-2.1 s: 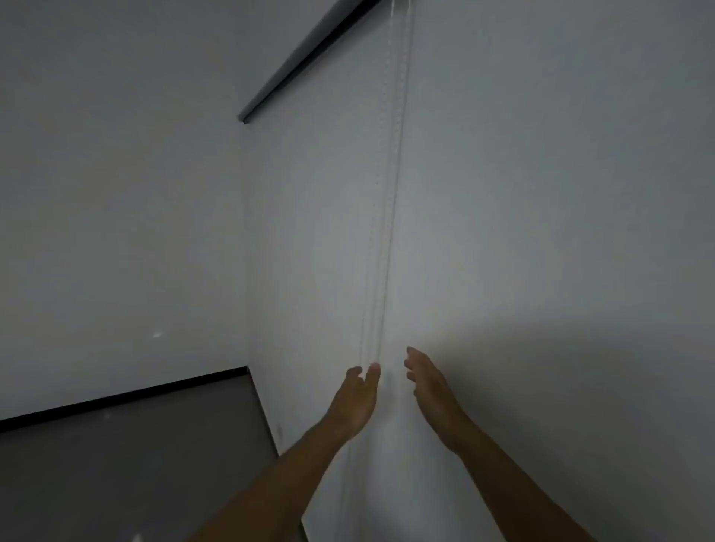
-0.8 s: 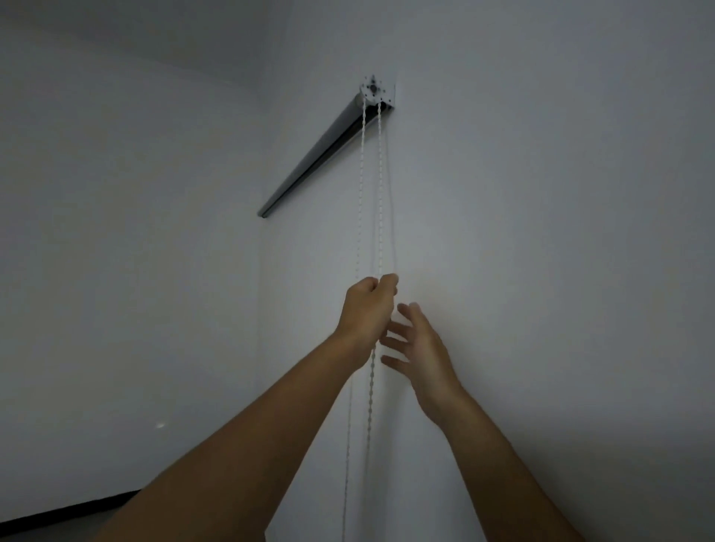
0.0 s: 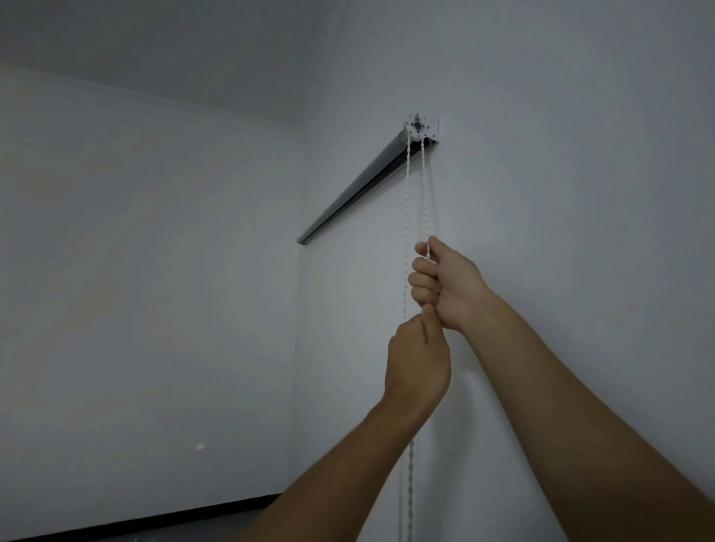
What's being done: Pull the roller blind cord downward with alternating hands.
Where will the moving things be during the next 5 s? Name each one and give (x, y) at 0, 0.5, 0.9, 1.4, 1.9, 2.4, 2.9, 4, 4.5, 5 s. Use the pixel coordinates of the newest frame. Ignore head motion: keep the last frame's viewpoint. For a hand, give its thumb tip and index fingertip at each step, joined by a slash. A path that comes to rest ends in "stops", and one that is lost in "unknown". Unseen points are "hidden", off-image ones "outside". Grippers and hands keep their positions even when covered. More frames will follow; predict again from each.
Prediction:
white beaded blind cord: (427, 313) (437, 336) (431, 336) (417, 325) (413, 317) (411, 324) (429, 333) (404, 327) (410, 349) (428, 345)
gray roller blind: (363, 186) (363, 187) (364, 187) (364, 189) (362, 190) (363, 191) (364, 196) (362, 202) stops
left hand: (425, 303)/(436, 346) (405, 313)/(428, 342) (450, 268)/(449, 297) (426, 271)/(430, 274) (423, 289)/(431, 320) (438, 339)/(423, 365) (433, 275)/(428, 287) (417, 325)/(427, 353) (441, 381)/(424, 412) (382, 301)/(397, 333)
right hand: (426, 240)/(415, 252) (437, 261)/(435, 282) (430, 297)/(406, 312) (409, 332)/(412, 364) (402, 239)/(407, 274) (412, 243)/(420, 272) (411, 304)/(425, 327) (423, 249)/(402, 279) (384, 270)/(415, 296) (404, 309)/(439, 328)

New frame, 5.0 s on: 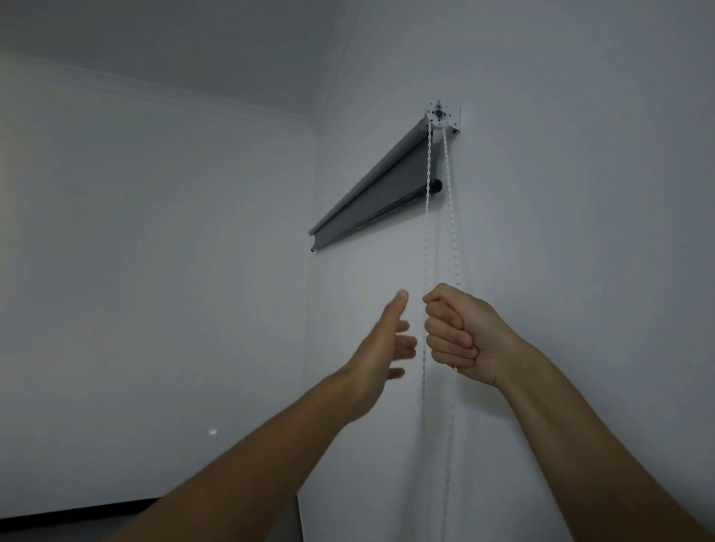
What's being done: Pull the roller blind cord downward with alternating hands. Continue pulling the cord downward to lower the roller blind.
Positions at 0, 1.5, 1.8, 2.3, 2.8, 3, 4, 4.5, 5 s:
white beaded blind cord: (458, 335) (443, 333) (440, 333) (453, 337) (438, 341) (432, 348) (454, 342) (451, 344) (447, 325)
gray roller blind: (380, 196) (377, 199) (373, 199) (377, 201) (383, 204) (384, 205) (372, 210) (368, 207) (380, 211)
left hand: (402, 292)/(416, 324) (451, 357)/(454, 378) (453, 369)/(447, 390) (413, 276)/(451, 330) (490, 246)/(459, 282) (488, 281)/(467, 298) (472, 386)/(464, 409) (418, 289)/(433, 337) (477, 233)/(450, 278)
right hand: (424, 300)/(461, 320) (411, 261)/(408, 279) (406, 245)/(424, 271) (418, 298)/(448, 319) (401, 364)/(434, 391) (394, 383)/(423, 412) (418, 221)/(424, 249) (420, 270)/(460, 287) (407, 331)/(448, 354)

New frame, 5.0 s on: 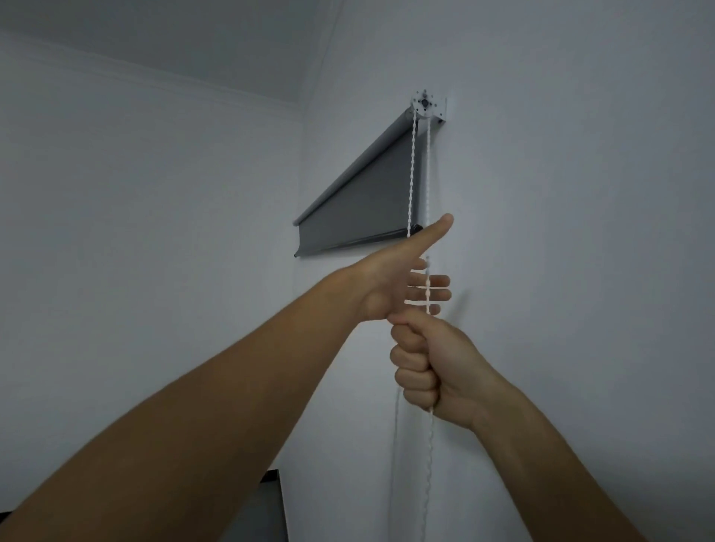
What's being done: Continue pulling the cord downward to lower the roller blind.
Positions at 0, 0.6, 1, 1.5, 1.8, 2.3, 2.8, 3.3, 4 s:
white beaded blind cord: (429, 313) (412, 328) (420, 303) (424, 324) (435, 330) (426, 313) (410, 325) (423, 300) (441, 325)
left hand: (460, 222)/(433, 267) (435, 278)/(422, 280) (435, 325)/(427, 335) (446, 353)/(425, 379) (399, 272)/(423, 325) (465, 220)/(448, 273) (428, 261)/(411, 263) (441, 323)/(426, 330) (384, 270)/(415, 314)
right hand: (389, 319)/(429, 342) (449, 297)/(407, 318) (423, 209)/(393, 248) (403, 238)/(434, 254) (411, 254)/(444, 270) (392, 328)/(427, 352) (441, 291)/(419, 313) (410, 204)/(383, 238) (413, 247)/(448, 265)

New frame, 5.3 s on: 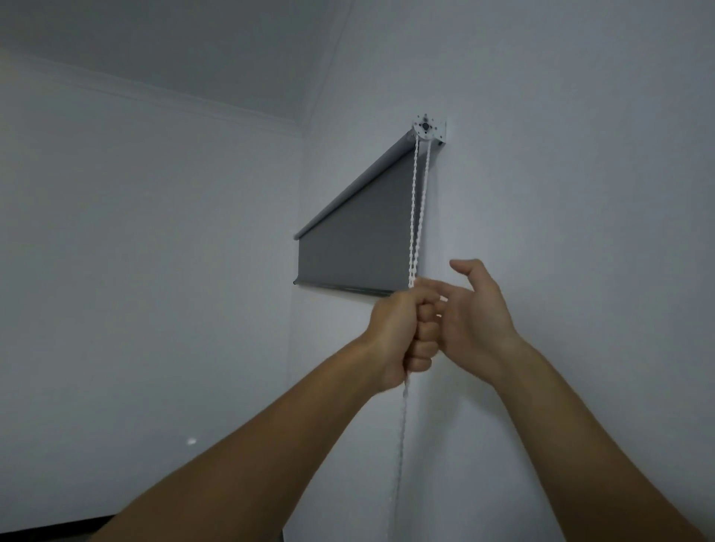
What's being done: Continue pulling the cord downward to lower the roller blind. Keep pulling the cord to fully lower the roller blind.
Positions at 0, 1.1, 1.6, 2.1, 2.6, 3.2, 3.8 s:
white beaded blind cord: (410, 335) (440, 346) (430, 349) (409, 349) (434, 351) (437, 360) (423, 360)
gray roller blind: (364, 228) (362, 234) (366, 238) (358, 242) (352, 247) (360, 250) (368, 254)
left hand: (436, 305)/(418, 316) (415, 266)/(416, 325) (457, 283)/(441, 296) (422, 315)/(438, 330) (444, 395)/(432, 432) (395, 297)/(441, 339) (455, 283)/(446, 307)
right hand: (443, 265)/(410, 290) (412, 294)/(447, 319) (392, 369)/(427, 395) (443, 289)/(407, 314) (405, 241)/(425, 270) (409, 296)/(446, 321) (386, 393)/(420, 411)

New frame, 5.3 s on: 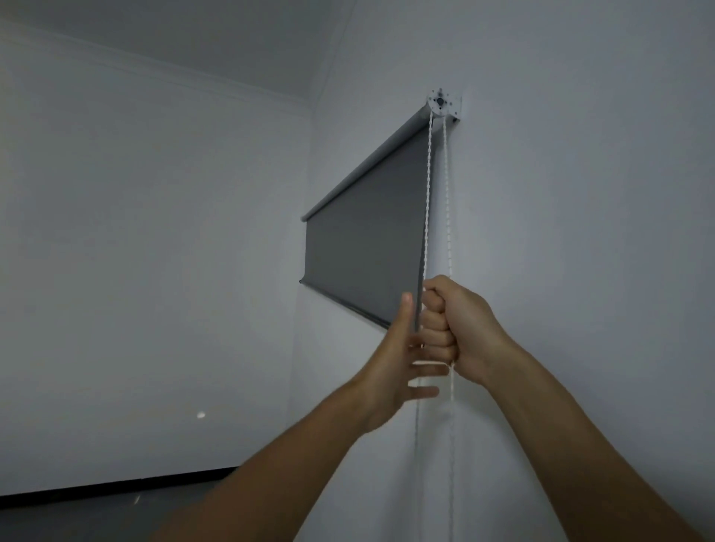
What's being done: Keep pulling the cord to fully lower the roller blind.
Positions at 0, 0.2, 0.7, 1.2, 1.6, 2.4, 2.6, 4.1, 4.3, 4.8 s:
white beaded blind cord: (451, 335) (441, 314) (423, 342) (433, 317) (444, 334) (440, 326) (425, 339) (453, 342) (445, 333) (421, 342)
gray roller blind: (370, 231) (371, 232) (373, 237) (369, 238) (365, 241) (374, 243) (376, 245) (367, 245) (371, 247) (373, 251)
left hand: (409, 293)/(457, 339) (422, 250)/(448, 303) (448, 286)/(429, 293) (441, 315)/(452, 346) (455, 376)/(442, 409) (464, 243)/(449, 290) (484, 264)/(462, 295) (413, 325)/(434, 364) (417, 280)/(438, 323) (443, 276)/(421, 279)
right hand: (424, 287)/(449, 305) (411, 320)/(437, 341) (386, 373)/(397, 397) (455, 242)/(429, 266) (427, 237)/(456, 273) (411, 338)/(437, 365) (387, 382)/(419, 403) (442, 254)/(465, 290) (430, 296)/(442, 336) (411, 373)/(412, 403)

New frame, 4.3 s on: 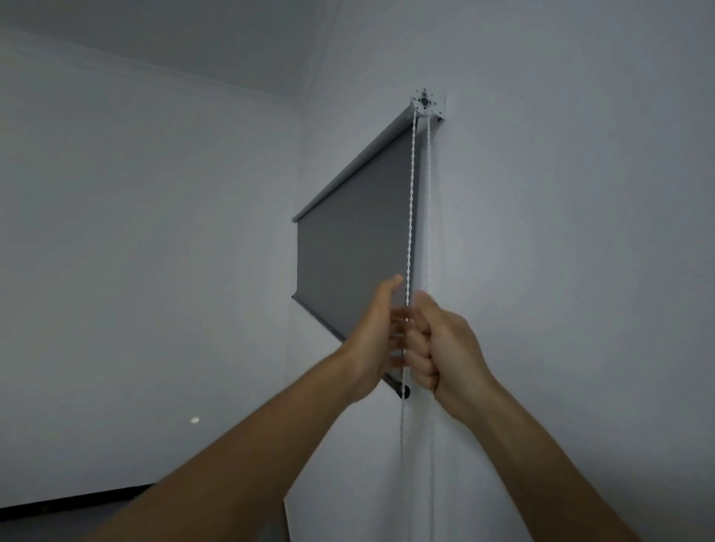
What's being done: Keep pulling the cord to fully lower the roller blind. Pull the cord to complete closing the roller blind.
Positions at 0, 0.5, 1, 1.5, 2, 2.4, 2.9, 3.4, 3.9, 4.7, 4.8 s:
white beaded blind cord: (431, 330) (408, 339) (416, 312) (425, 330) (427, 319) (412, 340) (421, 316) (434, 338) (432, 341) (407, 335) (406, 334)
gray roller blind: (357, 247) (360, 250) (354, 253) (350, 254) (353, 257) (354, 259) (349, 261) (343, 266) (351, 268) (358, 266) (357, 268)
left hand: (403, 278)/(425, 320) (429, 273)/(407, 277) (433, 328)/(427, 341) (447, 373)/(428, 399) (393, 251)/(417, 302) (454, 279)/(437, 299) (429, 310)/(448, 338) (454, 393)/(444, 428) (400, 304)/(407, 326) (431, 302)/(413, 315) (427, 310)/(414, 331)
right hand: (416, 293)/(428, 332) (399, 369)/(401, 398) (425, 264)/(405, 286) (395, 245)/(415, 272) (391, 322)/(427, 348) (364, 396)/(393, 435) (418, 266)/(393, 296) (394, 245)/(369, 282) (406, 308)/(430, 327) (395, 367)/(366, 394) (427, 335)/(388, 356)

